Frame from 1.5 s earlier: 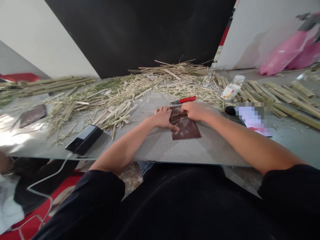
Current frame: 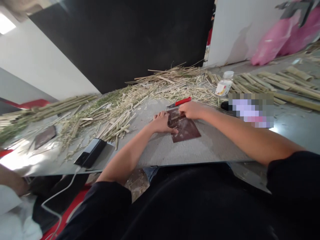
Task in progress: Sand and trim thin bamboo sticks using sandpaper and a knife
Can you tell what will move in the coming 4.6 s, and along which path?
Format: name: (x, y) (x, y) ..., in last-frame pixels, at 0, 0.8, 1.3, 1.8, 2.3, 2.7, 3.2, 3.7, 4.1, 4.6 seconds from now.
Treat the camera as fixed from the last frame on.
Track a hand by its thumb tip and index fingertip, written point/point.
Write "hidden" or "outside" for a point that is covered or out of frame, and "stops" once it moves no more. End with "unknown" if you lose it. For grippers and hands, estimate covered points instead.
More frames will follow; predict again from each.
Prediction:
short flat bamboo strip: (179, 117) (176, 119) (177, 117) (197, 127) (188, 114) (179, 115) (177, 117) (177, 117) (174, 120) (177, 115)
right hand: (184, 115)/(181, 117) (183, 116)/(180, 119) (184, 112)/(182, 114) (198, 118)/(196, 117) (197, 118)/(198, 115) (189, 111)/(186, 115) (186, 113)/(185, 115) (184, 115)/(182, 117) (180, 118)/(178, 120) (182, 115)/(180, 116)

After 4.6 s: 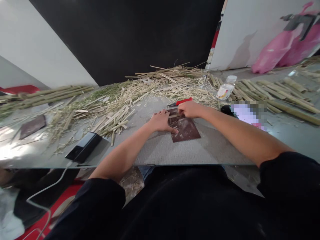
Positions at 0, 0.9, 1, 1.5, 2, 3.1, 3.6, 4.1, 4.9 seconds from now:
right hand: (183, 115)/(180, 117) (185, 115)/(182, 116) (184, 115)/(181, 117) (180, 119)/(179, 120) (176, 122)/(175, 123) (186, 114)/(183, 116) (179, 117)/(176, 119) (185, 117)/(184, 118) (186, 114)/(183, 115)

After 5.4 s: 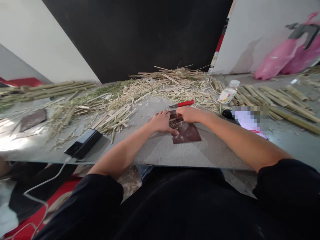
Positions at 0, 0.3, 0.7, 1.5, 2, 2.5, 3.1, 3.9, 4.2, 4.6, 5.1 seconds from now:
short flat bamboo strip: (177, 119) (180, 116) (180, 115) (177, 118) (177, 117) (178, 117) (179, 116) (173, 119) (173, 108) (166, 115) (172, 110)
left hand: (179, 135)/(172, 116) (179, 134)/(173, 115) (178, 134)/(173, 114) (178, 134)/(173, 116) (179, 135)/(173, 115) (178, 134)/(173, 115) (177, 133)/(172, 115) (177, 132)/(173, 115) (169, 112)/(170, 112) (172, 107)/(168, 112) (179, 112)/(172, 116)
right hand: (184, 118)/(180, 119) (189, 116)/(185, 116) (188, 116)/(184, 116) (182, 120)/(179, 120) (186, 117)/(182, 117) (188, 116)/(184, 116) (188, 115)/(184, 115) (177, 118)/(176, 120) (180, 105)/(178, 108) (176, 97)/(175, 99) (170, 104)/(172, 109)

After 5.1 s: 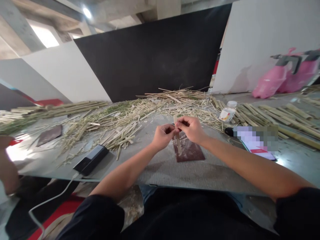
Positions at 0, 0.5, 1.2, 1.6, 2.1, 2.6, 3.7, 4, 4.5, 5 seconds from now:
short flat bamboo strip: (177, 129) (183, 132) (179, 136) (179, 137) (183, 135) (186, 133) (182, 134) (178, 138) (183, 133) (181, 133)
left hand: (182, 131)/(176, 134) (182, 149)/(177, 129) stops
right hand: (174, 124)/(176, 128) (186, 129)/(185, 133) (184, 135)/(183, 138) (184, 135)/(184, 138) (187, 132)/(187, 135) (191, 130)/(189, 131) (186, 133)/(184, 136) (184, 137)/(183, 138) (187, 133)/(184, 135) (185, 134)/(183, 135)

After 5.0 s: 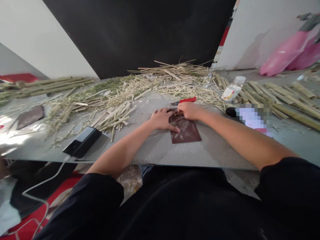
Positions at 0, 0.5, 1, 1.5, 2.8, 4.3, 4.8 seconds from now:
short flat bamboo strip: (178, 114) (172, 120) (172, 119) (176, 117) (172, 110) (181, 119) (182, 117)
left hand: (179, 132)/(176, 112) (179, 132)/(175, 114) (179, 132)/(174, 112) (179, 132)/(175, 112) (168, 114)/(169, 116) (178, 129)/(174, 114) (178, 131)/(174, 113)
right hand: (182, 115)/(180, 116) (178, 119)/(177, 119) (177, 120)/(175, 120) (181, 115)/(179, 117) (177, 113)/(175, 113) (188, 114)/(185, 115) (188, 113)/(186, 114)

